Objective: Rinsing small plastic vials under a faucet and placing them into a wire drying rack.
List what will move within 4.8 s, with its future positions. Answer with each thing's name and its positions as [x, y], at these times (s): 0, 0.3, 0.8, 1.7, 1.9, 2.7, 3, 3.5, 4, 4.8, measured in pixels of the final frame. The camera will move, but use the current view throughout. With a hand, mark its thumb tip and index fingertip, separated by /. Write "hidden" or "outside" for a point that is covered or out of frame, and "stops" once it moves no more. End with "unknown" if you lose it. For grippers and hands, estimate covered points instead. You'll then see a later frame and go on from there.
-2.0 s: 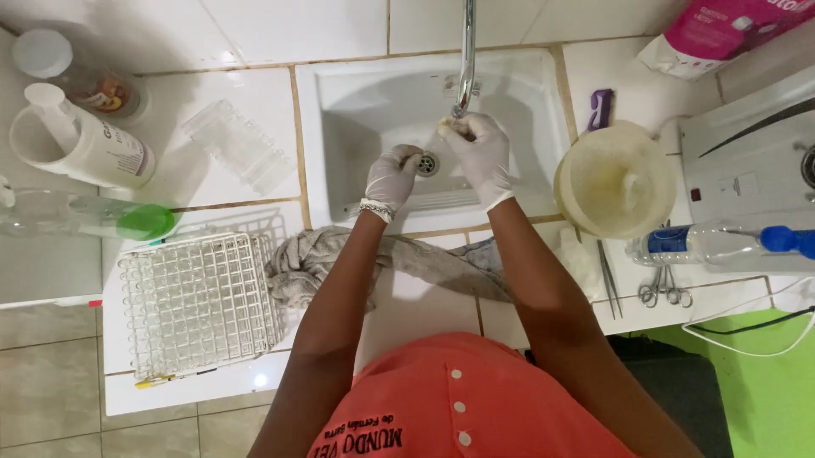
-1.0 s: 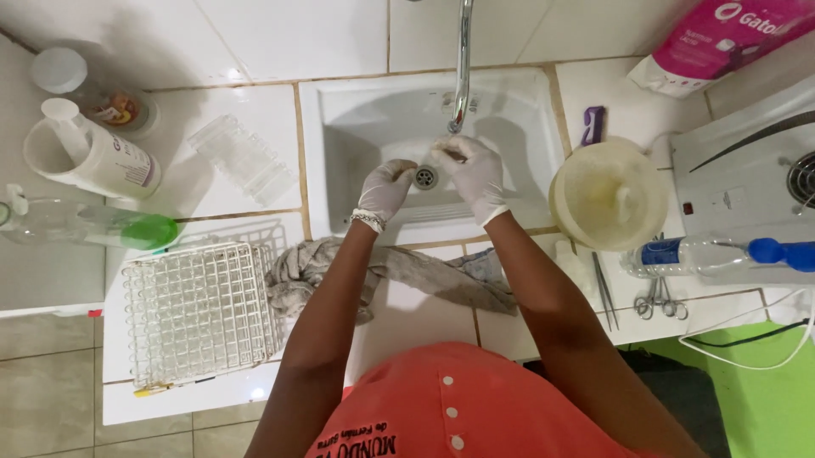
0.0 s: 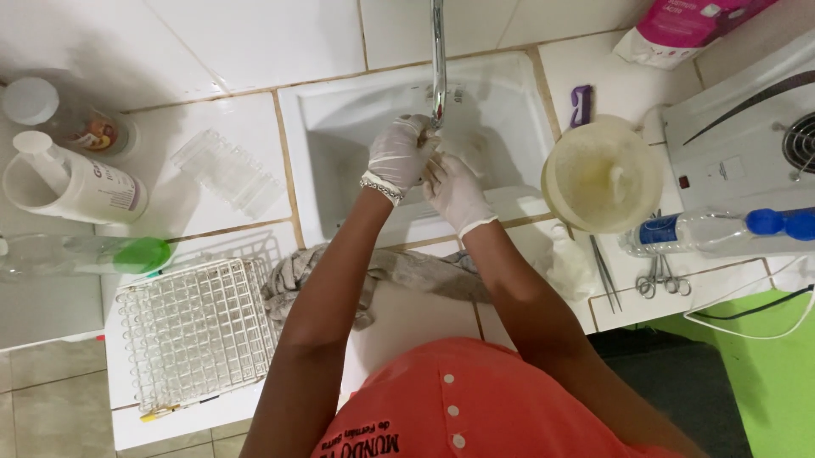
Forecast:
small clear plastic vial: [430, 141] [431, 144] [423, 145] [426, 141] [426, 143] [413, 150] [418, 150] [418, 156] [418, 152] [412, 141]
left hand: [434, 142]/[431, 131] [436, 141]/[432, 128] [407, 166]/[405, 157] [397, 169]/[396, 157] [403, 171]/[401, 159] [418, 147]/[411, 133] [422, 146]/[415, 132] [425, 152]/[417, 138] [414, 168]/[408, 154] [406, 146]/[402, 142]
right hand: [439, 150]/[436, 152] [445, 148]/[443, 154] [418, 134]/[429, 123] [421, 150]/[451, 99] [417, 151]/[441, 101] [430, 154]/[410, 162] [430, 156]/[414, 166] [439, 142]/[419, 151] [421, 138]/[447, 103] [424, 133]/[439, 114]

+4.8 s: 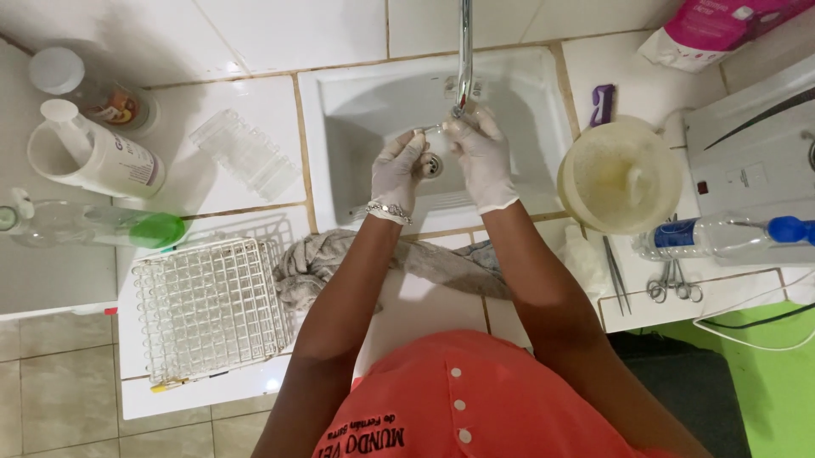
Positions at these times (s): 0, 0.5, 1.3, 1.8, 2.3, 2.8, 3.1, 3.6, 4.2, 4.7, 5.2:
small clear plastic vial: [430, 131] [406, 144] [277, 217] [198, 263] [210, 274] hidden hidden hidden hidden hidden hidden
small clear plastic vial: hidden hidden hidden hidden hidden hidden hidden hidden [298, 186] [437, 147] [445, 138]
left hand: [423, 136]/[420, 132] [407, 135]/[406, 124] [389, 211]/[398, 193] [188, 266]/[195, 259] [211, 282]/[205, 269] [223, 268]/[222, 263] [212, 243]/[210, 234] [262, 199]/[262, 203] [281, 208]/[274, 208] [384, 219]/[381, 206] [396, 226]/[395, 212]
right hand: [444, 123]/[459, 104] [460, 142]/[444, 148] [454, 171]/[443, 167] [447, 177]/[438, 170] [442, 174]/[439, 169] [446, 173]/[438, 170] [411, 180]/[406, 177] [302, 188]/[298, 178] [298, 175]/[309, 167] [446, 136]/[454, 128] [447, 132]/[460, 116]

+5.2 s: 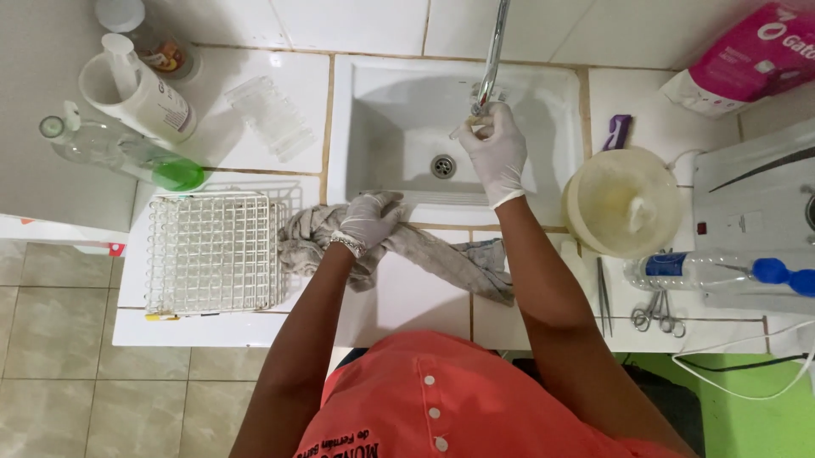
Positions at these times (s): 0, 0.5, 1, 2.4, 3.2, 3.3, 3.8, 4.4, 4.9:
small clear plastic vial: [460, 131] [460, 135] [452, 146] [455, 144] [467, 136] [466, 137] [463, 134] [469, 134] [461, 135]
left hand: [399, 211]/[401, 197] [400, 210]/[401, 198] [401, 213]/[402, 199] [402, 210]/[402, 200] [435, 180]/[426, 168] [440, 153]/[432, 153] [466, 128]/[468, 120] [473, 130]/[473, 124] [455, 123]/[454, 115]
right hand: [462, 125]/[477, 113] [468, 121]/[480, 110] [449, 140]/[457, 133] [457, 138]/[472, 128] [463, 131]/[477, 114] [467, 128]/[482, 110] [472, 158]/[482, 142] [462, 172]/[466, 154] [471, 131]/[459, 130]

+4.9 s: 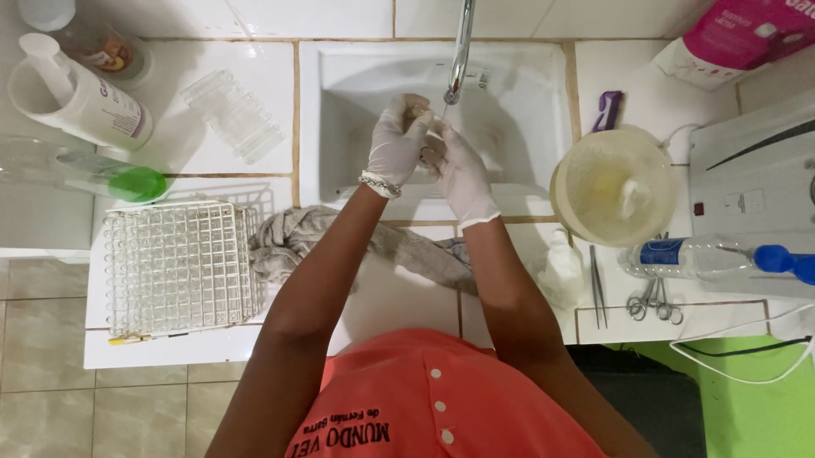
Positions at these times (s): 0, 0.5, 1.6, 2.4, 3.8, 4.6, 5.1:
small clear plastic vial: [433, 125] [430, 137] [416, 124] [423, 132] [427, 119] [401, 179] [196, 199]
left hand: [426, 112]/[425, 103] [412, 148]/[412, 147] [429, 137]/[429, 133] [424, 125]/[423, 110] [427, 108]/[426, 110] [412, 192]/[404, 176] [200, 194]/[197, 185]
right hand: [442, 121]/[431, 119] [432, 118]/[439, 116] [442, 120]/[444, 121] [436, 137]/[408, 138] [429, 117]/[434, 110] [417, 177]/[419, 161] [402, 184]/[410, 169]

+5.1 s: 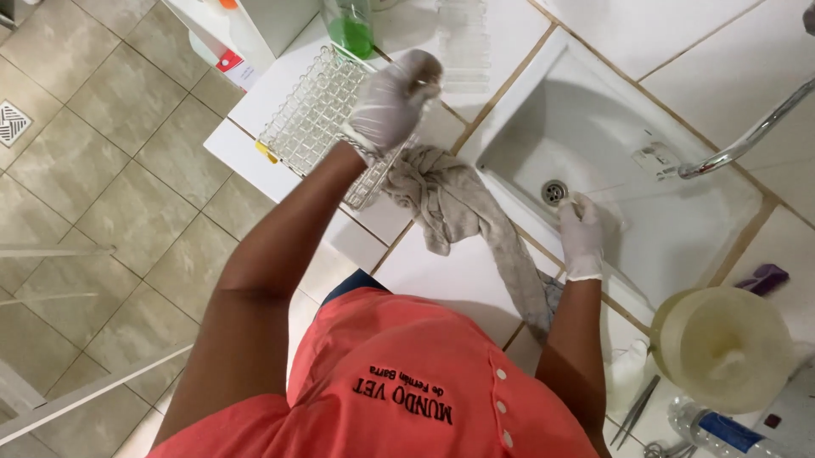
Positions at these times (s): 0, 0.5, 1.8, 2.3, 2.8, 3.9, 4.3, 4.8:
small clear plastic vial: [430, 88] [376, 78] hidden hidden hidden hidden hidden hidden
left hand: [435, 85]/[444, 78] [378, 83]/[380, 77] [387, 94]/[365, 102] [446, 95]/[455, 88] [414, 63]/[410, 62] [406, 52]/[413, 45] [427, 68]/[428, 77] [537, 116]/[545, 105]
right hand: [564, 203]/[574, 195] [560, 202]/[569, 194] [546, 198]/[550, 190] [504, 118]/[499, 108] [507, 58]/[497, 40] [494, 54]/[487, 45] [496, 49]/[490, 37] [565, 85]/[578, 82]

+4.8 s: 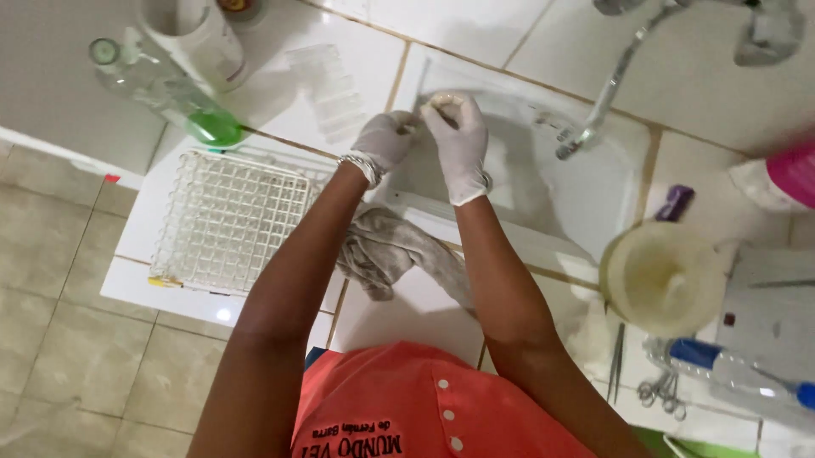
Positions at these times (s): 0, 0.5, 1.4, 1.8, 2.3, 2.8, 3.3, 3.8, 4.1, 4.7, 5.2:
small clear plastic vial: [419, 120] [526, 169] [537, 169] [530, 168] [521, 178] [521, 171] [523, 171] [529, 167] [532, 171] [540, 164] [538, 167]
left hand: [417, 141]/[421, 126] [470, 200]/[466, 194] [444, 213]/[449, 203] [442, 213]/[448, 204] [442, 210]/[449, 203] [453, 214]/[455, 208] [516, 183]/[517, 166] [515, 170]/[516, 170] [537, 167]/[535, 154] [547, 151]/[555, 146] [542, 166]/[546, 155]
right hand: [425, 111]/[435, 105] [523, 162]/[536, 155] [527, 164]/[535, 161] [542, 161]/[550, 161] [535, 163]/[534, 162] [518, 165]/[531, 163] [529, 166]/[540, 161] [539, 163]/[551, 158] [535, 185]/[544, 176] [531, 175]/[535, 166] [531, 173]/[534, 166]

